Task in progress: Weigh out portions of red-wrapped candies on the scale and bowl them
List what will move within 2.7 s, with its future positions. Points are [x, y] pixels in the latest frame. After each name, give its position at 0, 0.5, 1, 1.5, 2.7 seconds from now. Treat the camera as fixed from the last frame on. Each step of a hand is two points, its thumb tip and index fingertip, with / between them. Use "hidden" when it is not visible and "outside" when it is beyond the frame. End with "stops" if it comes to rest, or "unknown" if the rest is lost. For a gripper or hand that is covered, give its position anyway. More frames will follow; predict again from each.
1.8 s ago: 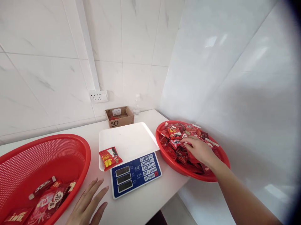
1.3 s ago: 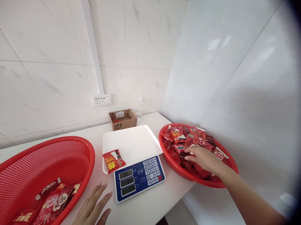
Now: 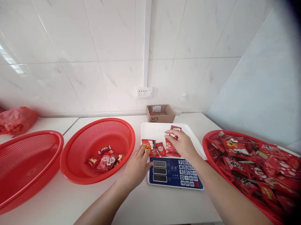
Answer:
bunch of red candy packets: [171, 142] [161, 141] [163, 144] [166, 151] [162, 151]
left hand: [150, 162]/[150, 151] [154, 164]/[158, 148] [157, 165]/[161, 149] [158, 166]/[161, 151] [150, 165]/[150, 150]
right hand: [166, 134]/[164, 133] [160, 133]/[156, 131] [170, 138]/[167, 131] [169, 147]/[166, 148] [162, 134]/[158, 131]

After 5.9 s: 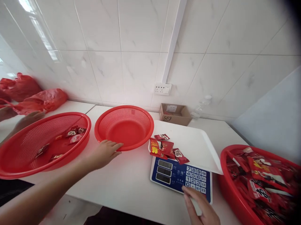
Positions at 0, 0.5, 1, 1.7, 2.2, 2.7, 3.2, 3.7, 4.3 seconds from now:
red and yellow candy packet: [157, 148] [157, 148] [162, 147] [143, 126] [130, 146] stops
bunch of red candy packets: [174, 153] [174, 153] [176, 154] [184, 149] [162, 159] [137, 136] stops
left hand: [121, 151]/[123, 147] [147, 171]/[152, 154] [159, 154]/[164, 148] [138, 127]/[142, 124] [150, 175]/[155, 156] [130, 138]/[130, 136] [138, 156]/[139, 144] [139, 146]/[140, 131] [157, 204]/[168, 191]
right hand: [185, 194]/[182, 185] [162, 159]/[163, 143] [185, 160]/[172, 148] [187, 152]/[185, 143] [171, 162]/[170, 152] [147, 144]/[149, 133] [165, 136]/[161, 134] [204, 158]/[201, 145] outside

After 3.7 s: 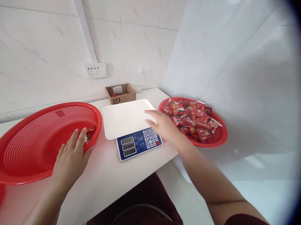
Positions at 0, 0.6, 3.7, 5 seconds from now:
left hand: [92, 144]/[85, 128] [129, 178]/[133, 162] [84, 134]/[88, 128] [127, 141]/[126, 127]
right hand: [147, 120]/[143, 112] [193, 134]/[191, 127] [187, 124]/[185, 116] [133, 129]/[126, 122]

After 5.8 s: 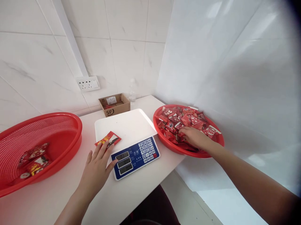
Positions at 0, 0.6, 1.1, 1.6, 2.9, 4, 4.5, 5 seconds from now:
bunch of red candy packets: hidden hidden [198, 119] [122, 139] [119, 144] stops
small red candy packet: hidden hidden hidden hidden hidden [172, 147] [159, 137] [149, 130]
left hand: [113, 158]/[113, 146] [114, 158]/[114, 145] [112, 157]/[112, 144] [114, 156]/[107, 138] [115, 157]/[114, 147] [87, 183]/[88, 171] [92, 191]/[94, 178] [95, 189]/[99, 177]
right hand: [184, 135]/[178, 135] [186, 145]/[182, 138] [192, 120]/[191, 117] [125, 145]/[112, 146] [118, 144]/[115, 132] unknown

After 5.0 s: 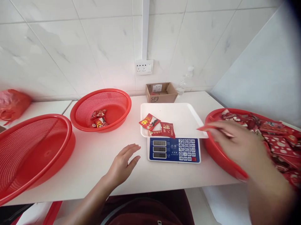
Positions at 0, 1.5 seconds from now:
small red candy packet: [207, 128] [165, 122]
left hand: [137, 156]/[140, 148] [131, 157]/[134, 150]
right hand: [202, 127]/[194, 128] [214, 139]/[208, 132]

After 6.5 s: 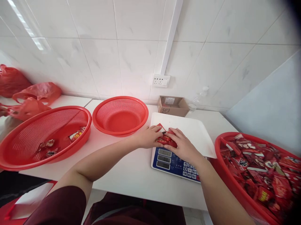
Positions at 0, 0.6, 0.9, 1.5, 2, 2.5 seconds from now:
red and yellow candy packet: [161, 130] [162, 131] [157, 125] [118, 126] stops
bunch of red candy packets: [168, 141] [168, 140] [173, 134] [168, 123] [124, 126] [124, 126]
left hand: [164, 145]/[163, 137] [161, 143]/[160, 141] [155, 135]/[155, 134] [132, 135]/[132, 133] [128, 139]/[134, 136] [136, 130]/[138, 125]
right hand: [165, 144]/[165, 135] [173, 138]/[167, 137] [178, 134]/[173, 133] [169, 118]/[168, 118] [134, 122]/[135, 114] [244, 168]/[242, 156]

